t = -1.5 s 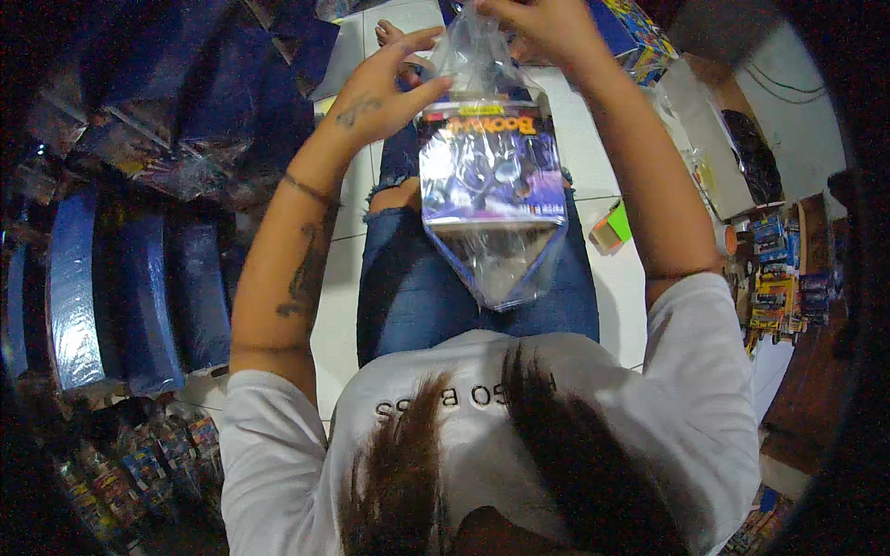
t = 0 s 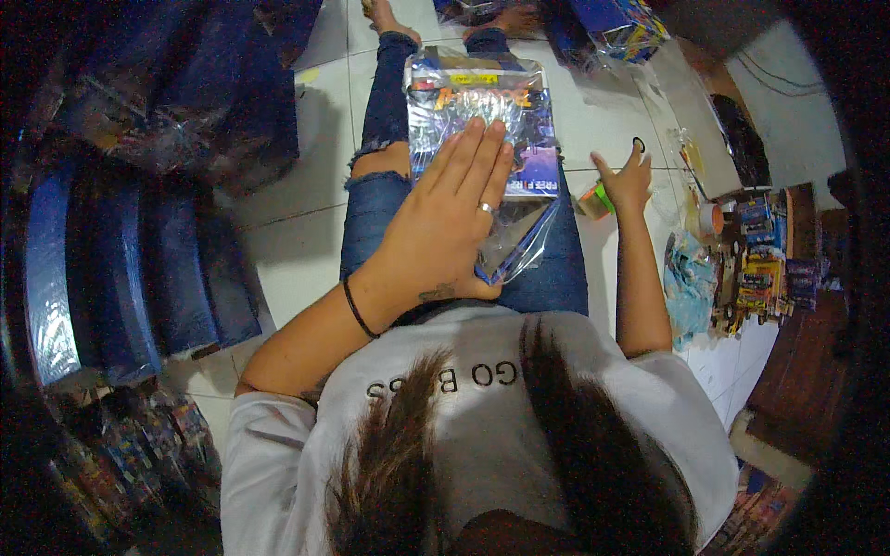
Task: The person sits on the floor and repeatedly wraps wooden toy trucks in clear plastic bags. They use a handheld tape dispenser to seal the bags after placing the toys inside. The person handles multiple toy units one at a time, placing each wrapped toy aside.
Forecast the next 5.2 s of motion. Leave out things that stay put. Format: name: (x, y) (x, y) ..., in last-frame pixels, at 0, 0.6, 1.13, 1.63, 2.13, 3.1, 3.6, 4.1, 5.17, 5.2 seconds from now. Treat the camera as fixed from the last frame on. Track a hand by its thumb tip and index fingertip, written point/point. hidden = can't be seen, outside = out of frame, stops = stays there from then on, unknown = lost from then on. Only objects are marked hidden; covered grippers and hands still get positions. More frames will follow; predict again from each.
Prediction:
purple and blue toy truck in clear plastic bag: (484, 160) (487, 172) (498, 176) (475, 166) (463, 150) (471, 109) (482, 144) (490, 144) (492, 150) (495, 149)
green and orange tape dispenser: (598, 200) (511, 59) (473, 91) (632, 162) (596, 209) stops
left hand: (495, 275)/(506, 144) (499, 276)/(507, 151) (493, 279)/(497, 156) (473, 278)/(493, 169) (458, 278)/(451, 188) (475, 52)/(418, 32) (453, 159)/(383, 105) (486, 224)/(442, 75) (480, 223)/(448, 69) (482, 221)/(456, 68)
right hand: (600, 153)/(634, 147) (581, 87)/(565, 13) (529, 103)/(447, 73) (671, 198)/(644, 161) (602, 204)/(581, 190) (557, 133)/(545, 107) (530, 41)/(518, 28) (501, 106)/(513, 28) (510, 90)/(539, 6) (494, 140)/(517, 38)

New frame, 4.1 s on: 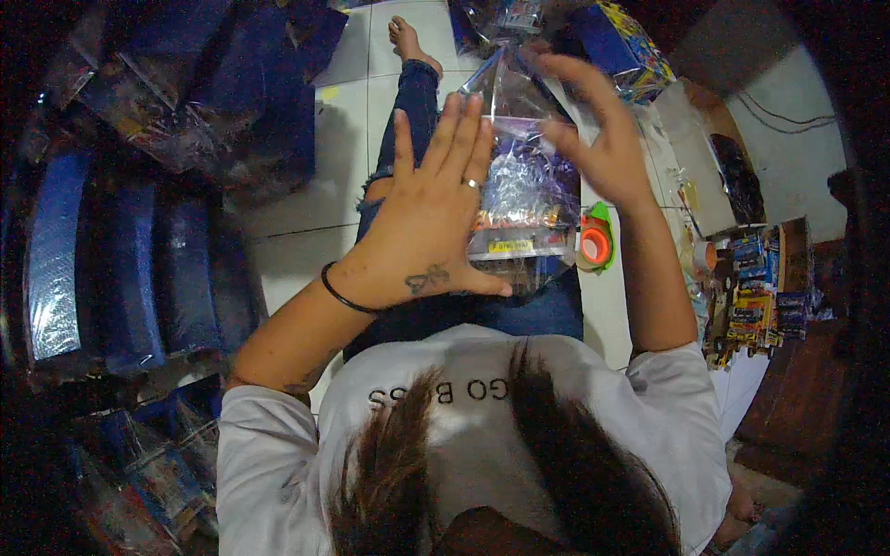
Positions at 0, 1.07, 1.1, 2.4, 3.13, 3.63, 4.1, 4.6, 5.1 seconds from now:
purple and blue toy truck in clear plastic bag: (512, 181) (516, 187) (517, 186) (521, 211) (511, 181) (499, 182) (488, 192) (522, 192) (513, 173)
green and orange tape dispenser: (595, 240) (595, 240) (595, 240) (426, 132) (657, 188) (645, 189) (591, 244) (611, 234) (611, 234)
left hand: (501, 255)/(475, 112) (495, 253)/(485, 110) (497, 251)/(492, 109) (508, 245)/(525, 193) (495, 258)/(525, 195) (474, 265)/(513, 199) (477, 292)/(511, 231) (566, 149)/(552, 104) (473, 156)/(437, 87)
right hand: (526, 147)/(542, 74) (540, 135)/(569, 57) (521, 179)/(547, 85) (450, 157)/(382, 124) (682, 218)/(652, 180) (675, 228)/(650, 194) (607, 261)/(598, 245) (606, 166)/(618, 139) (544, 95)/(503, 105)

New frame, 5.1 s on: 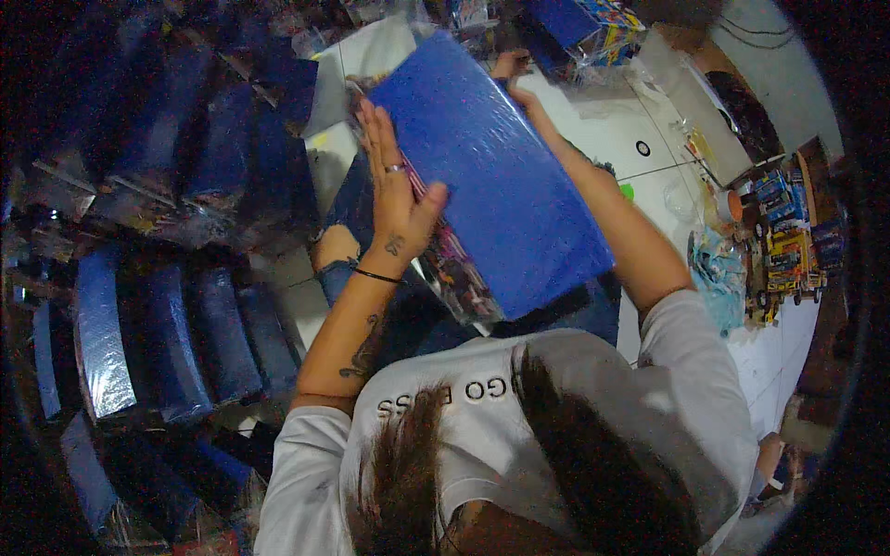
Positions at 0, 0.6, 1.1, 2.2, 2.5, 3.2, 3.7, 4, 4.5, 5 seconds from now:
purple and blue toy truck in clear plastic bag: (487, 181) (413, 226) (394, 236) (364, 248) (364, 246) (371, 250) (373, 243) (378, 252) (394, 245) (377, 247)
left hand: (432, 180)/(384, 124) (478, 341)/(488, 301) (345, 248)/(342, 244) (337, 192)/(352, 194) (340, 198)/(352, 198) (353, 209)/(352, 204) (346, 247)/(335, 237) (362, 237)/(352, 222) (367, 228)/(358, 220) (356, 271)/(344, 265)
right hand: (500, 92)/(468, 113) (363, 139)/(359, 130) (384, 211)/(332, 160) (361, 194)/(352, 175) (353, 192)/(347, 179) (379, 198)/(368, 191) (394, 206)/(388, 194) (398, 211)/(385, 204) (403, 201)/(383, 195) (410, 215)/(399, 206)

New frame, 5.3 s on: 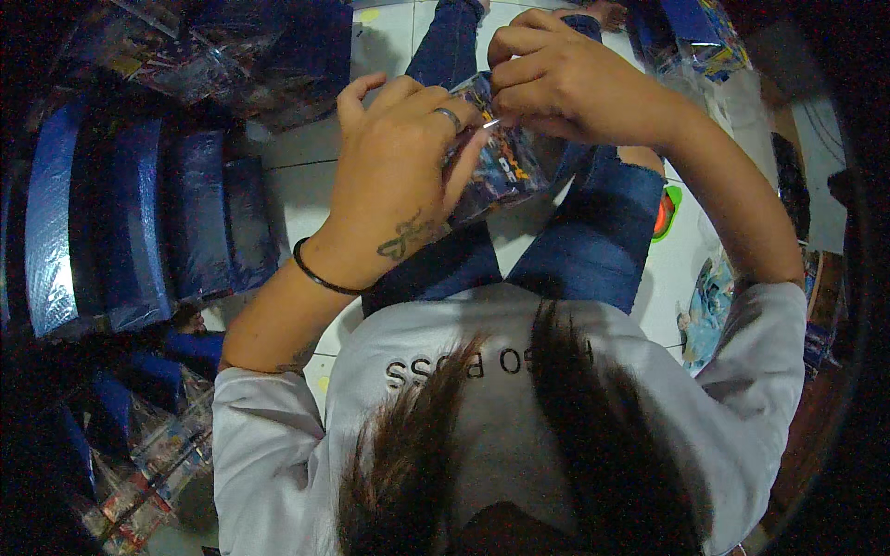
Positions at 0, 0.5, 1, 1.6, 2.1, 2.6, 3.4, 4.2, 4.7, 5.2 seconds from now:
purple and blue toy truck in clear plastic bag: (489, 156) (496, 157) (497, 146) (488, 152) (481, 162) (492, 152) (483, 164) (501, 144) (499, 138) (507, 141)
green and orange tape dispenser: (666, 211) (666, 211) (666, 211) (666, 211) (666, 211) (666, 211) (666, 211) (666, 211) (710, 149) (418, 108)
left hand: (470, 145)/(463, 119) (471, 133)/(459, 109) (471, 155)/(463, 149) (494, 158)/(486, 137) (477, 126)/(461, 117) (458, 172)/(454, 163) (431, 196)/(430, 187) (473, 229)/(460, 169) (489, 220)/(478, 154) (489, 230)/(487, 175)
right hand: (531, 132)/(526, 115) (527, 135)/(500, 115) (551, 116)/(536, 91) (526, 136)/(519, 124) (514, 138)/(499, 119) (536, 117)/(530, 100) (471, 219)/(456, 189) (647, 179)/(687, 182) (715, 156)/(714, 145) (417, 61)/(427, 40)

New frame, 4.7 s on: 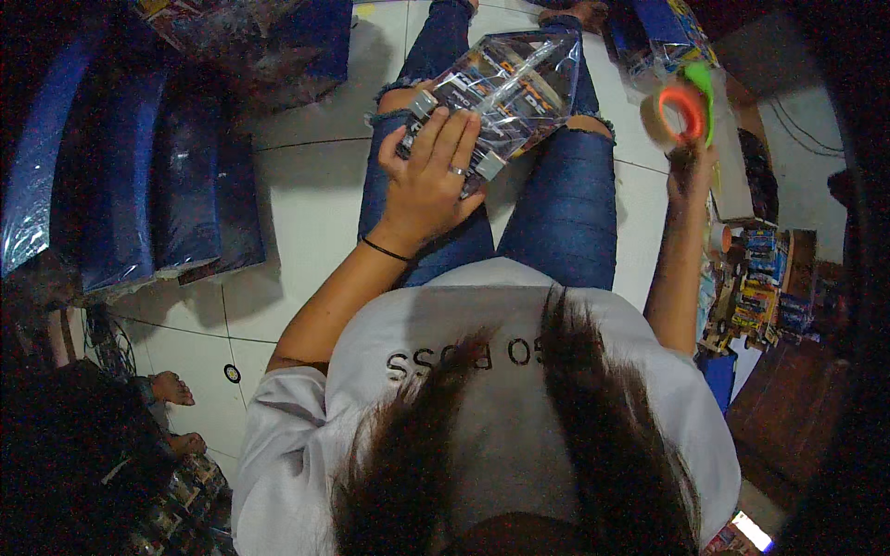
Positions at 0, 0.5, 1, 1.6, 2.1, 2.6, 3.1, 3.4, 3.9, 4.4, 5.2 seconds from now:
purple and blue toy truck in clear plastic bag: (494, 108) (500, 113) (501, 101) (506, 83) (515, 116) (473, 95) (556, 122) outside hidden hidden hidden
green and orange tape dispenser: (681, 108) (448, 50) (538, 190) (562, 218) (623, 223) (634, 223) (646, 223) stops
yellow and blue toy truck in clear plastic bag: (670, 31) (670, 31) (670, 31) (670, 31) (670, 31) (670, 31) (670, 31) (670, 31) (670, 31) (670, 31) (680, 56)
left hand: (482, 188)/(477, 119) (480, 200)/(482, 143) (479, 189)/(477, 131) (473, 158)/(456, 106) (417, 203)/(422, 149) (299, 142)/(285, 100) outside unknown
right hand: (684, 134)/(683, 126) (433, 29)/(436, 18) (586, 229)/(577, 165) (556, 237)/(553, 198) (608, 218)/(630, 221) (548, 28)/(521, 45) (653, 143)/(617, 114) (710, 79)/(684, 25) unknown

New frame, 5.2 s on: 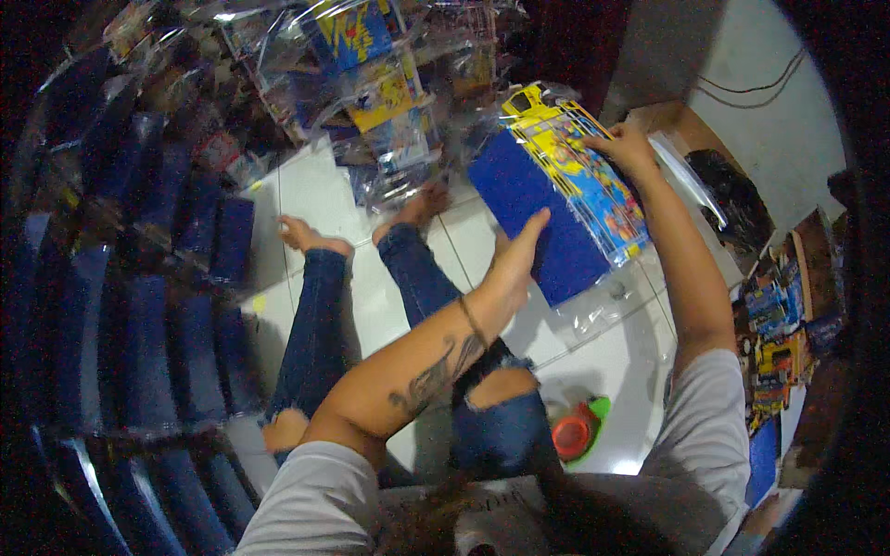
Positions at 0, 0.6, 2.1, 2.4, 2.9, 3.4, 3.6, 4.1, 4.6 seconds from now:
yellow and blue toy truck in clear plastic bag: (563, 195) outside outside outside (263, 489) (299, 408) (293, 476) (273, 550) (274, 536)
left hand: (539, 213)/(541, 217) outside (311, 448)/(242, 364) (305, 405)/(278, 379) (198, 358)/(218, 340) (202, 368)/(221, 351) (206, 390)/(222, 376) (243, 482)/(238, 436) (247, 473)/(238, 431)
right hand: (579, 143)/(602, 140) (325, 539)/(312, 530) (128, 407)/(154, 379) (187, 443)/(190, 406) (180, 263)/(195, 233) (441, 331)/(439, 336) (377, 337)/(384, 312) (412, 362)/(427, 292) (383, 309)/(323, 220)

